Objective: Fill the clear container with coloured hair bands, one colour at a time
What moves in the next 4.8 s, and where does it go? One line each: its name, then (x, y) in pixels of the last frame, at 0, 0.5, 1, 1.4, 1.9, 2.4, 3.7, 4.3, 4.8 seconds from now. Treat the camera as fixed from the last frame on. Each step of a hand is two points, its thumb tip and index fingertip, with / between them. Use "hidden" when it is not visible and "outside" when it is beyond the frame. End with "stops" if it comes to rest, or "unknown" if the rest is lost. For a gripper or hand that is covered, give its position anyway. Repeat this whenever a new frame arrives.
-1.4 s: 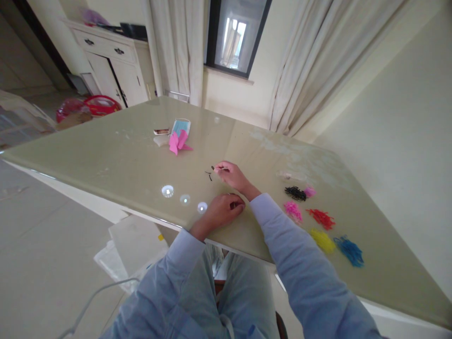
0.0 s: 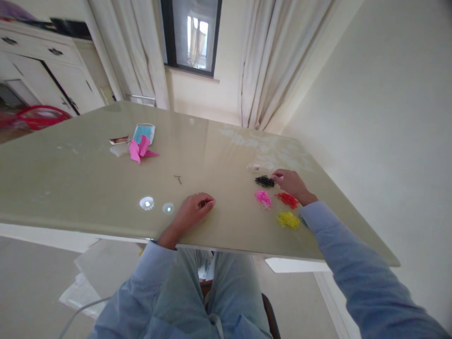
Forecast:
black hair band: (179, 180) (179, 180) (180, 182) (193, 178) (244, 190) (275, 180) hidden hidden hidden
left hand: (213, 201)/(213, 205) (187, 193)/(190, 191) (175, 179)/(178, 182) (189, 180)/(188, 183) (243, 195)/(237, 199) (271, 181)/(271, 183) (221, 198)/(225, 197) (221, 202)/(224, 204) (221, 202)/(223, 203)
right hand: (273, 176)/(271, 180) (245, 218)/(242, 223) (246, 218)/(244, 222) (246, 218)/(244, 221) (246, 218)/(243, 220) (246, 219)/(242, 220) (193, 180)/(188, 178) (190, 176)/(186, 180) (186, 177)/(184, 182)

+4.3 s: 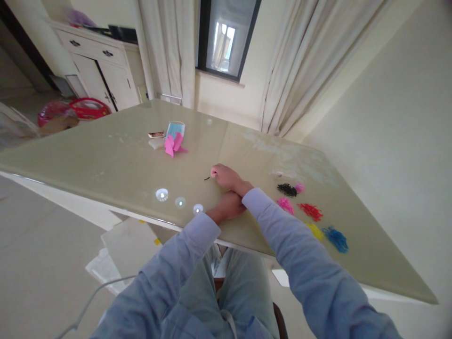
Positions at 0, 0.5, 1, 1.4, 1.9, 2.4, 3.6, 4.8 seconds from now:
clear plastic container: (283, 176) (283, 176) (283, 176) (283, 176) (283, 176) (283, 176) (283, 176) (263, 180)
black hair band: (207, 178) (206, 177) (236, 168) (276, 183) (297, 187) hidden hidden hidden
left hand: (244, 204)/(247, 205) (244, 203)/(245, 205) (245, 201)/(249, 204) (247, 201)/(249, 205) (246, 199)/(249, 201) (247, 199)/(248, 201) (272, 180)/(271, 163) (267, 183)/(266, 168)
right hand: (216, 175)/(212, 178) (213, 175)/(211, 179) (236, 172)/(238, 175) (273, 188)/(273, 190) (297, 192)/(293, 195) (290, 181)/(291, 182) (274, 223)/(270, 223) (275, 222)/(272, 223)

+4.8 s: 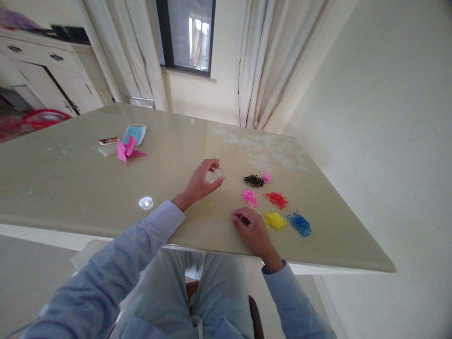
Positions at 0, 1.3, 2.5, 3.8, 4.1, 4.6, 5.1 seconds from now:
clear plastic container: (215, 174) (220, 182) (221, 183) (222, 189) (220, 187) stops
bunch of pink hair bands: (250, 197) (251, 195) (260, 186) (240, 189) (237, 187) (233, 187) (229, 184)
left hand: (223, 177)/(220, 161) (224, 187)/(221, 178) (224, 188)/(221, 180) (225, 196)/(223, 188) (225, 195)/(224, 188) stops
right hand: (235, 217)/(232, 218) (254, 197)/(248, 192) (259, 188)/(261, 186) (239, 188)/(238, 187) (238, 189)/(235, 184) (233, 187)/(229, 188) (236, 186)/(228, 186)

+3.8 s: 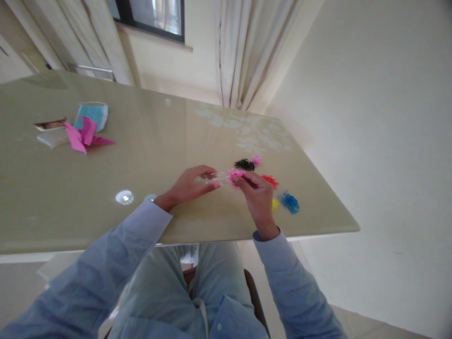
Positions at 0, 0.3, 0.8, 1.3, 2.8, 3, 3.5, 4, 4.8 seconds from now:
clear plastic container: (215, 178) (214, 176) (211, 177) (210, 175) (211, 175) (210, 176) (211, 172) (195, 157) (194, 158)
bunch of pink hair bands: (236, 176) (232, 174) (228, 175) (223, 172) (220, 174) (219, 175) (211, 175) (196, 173) (191, 171)
left hand: (220, 185)/(216, 176) (220, 184)/(217, 176) (220, 183)/(217, 177) (220, 181)/(216, 176) (220, 179)/(214, 175) (220, 181)/(215, 175) (216, 176)/(215, 169) (191, 149)/(198, 150) (193, 151)/(197, 150)
right hand: (235, 175)/(233, 174) (234, 176)/(229, 172) (228, 175)/(224, 176) (231, 173)/(222, 174) (229, 173)/(224, 173) (227, 175)/(223, 175) (233, 172)/(223, 169) (217, 186)/(210, 182) (216, 176)/(213, 179)

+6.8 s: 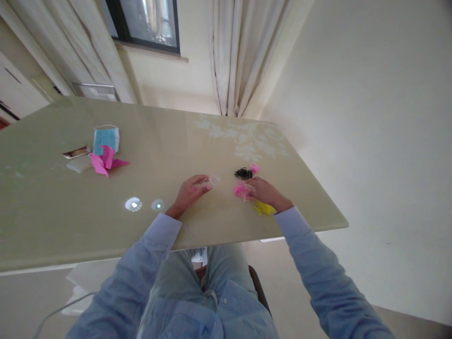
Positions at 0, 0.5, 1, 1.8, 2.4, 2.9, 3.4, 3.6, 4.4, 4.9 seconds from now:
right hand: (248, 192)/(242, 185) (243, 185)/(240, 187) (242, 186)/(240, 186) (246, 183)/(240, 183) (249, 182)/(246, 183) (253, 184)/(250, 183) (247, 190)/(248, 190) (245, 192)/(247, 191) (243, 189)/(242, 190) (244, 186)/(242, 186)

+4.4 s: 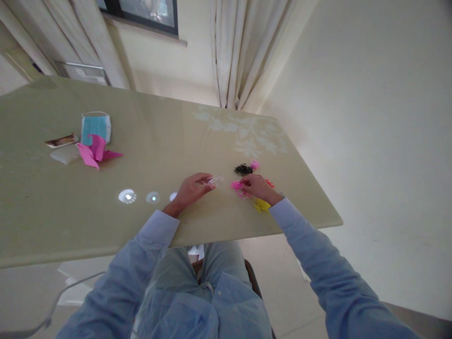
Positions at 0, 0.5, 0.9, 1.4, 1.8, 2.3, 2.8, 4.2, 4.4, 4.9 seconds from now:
bunch of pink hair bands: (239, 186) (240, 184) (241, 183) (250, 178) (253, 176) (236, 180) (236, 179) (219, 181) (218, 181) (209, 186)
right hand: (242, 186)/(241, 187) (244, 183)/(241, 183) (245, 182)/(243, 181) (247, 177)/(247, 177) (255, 174)/(253, 171) (239, 181)/(238, 177) (237, 180)/(237, 174) (222, 177)/(221, 180) (223, 177)/(218, 179) (235, 175)/(230, 171)

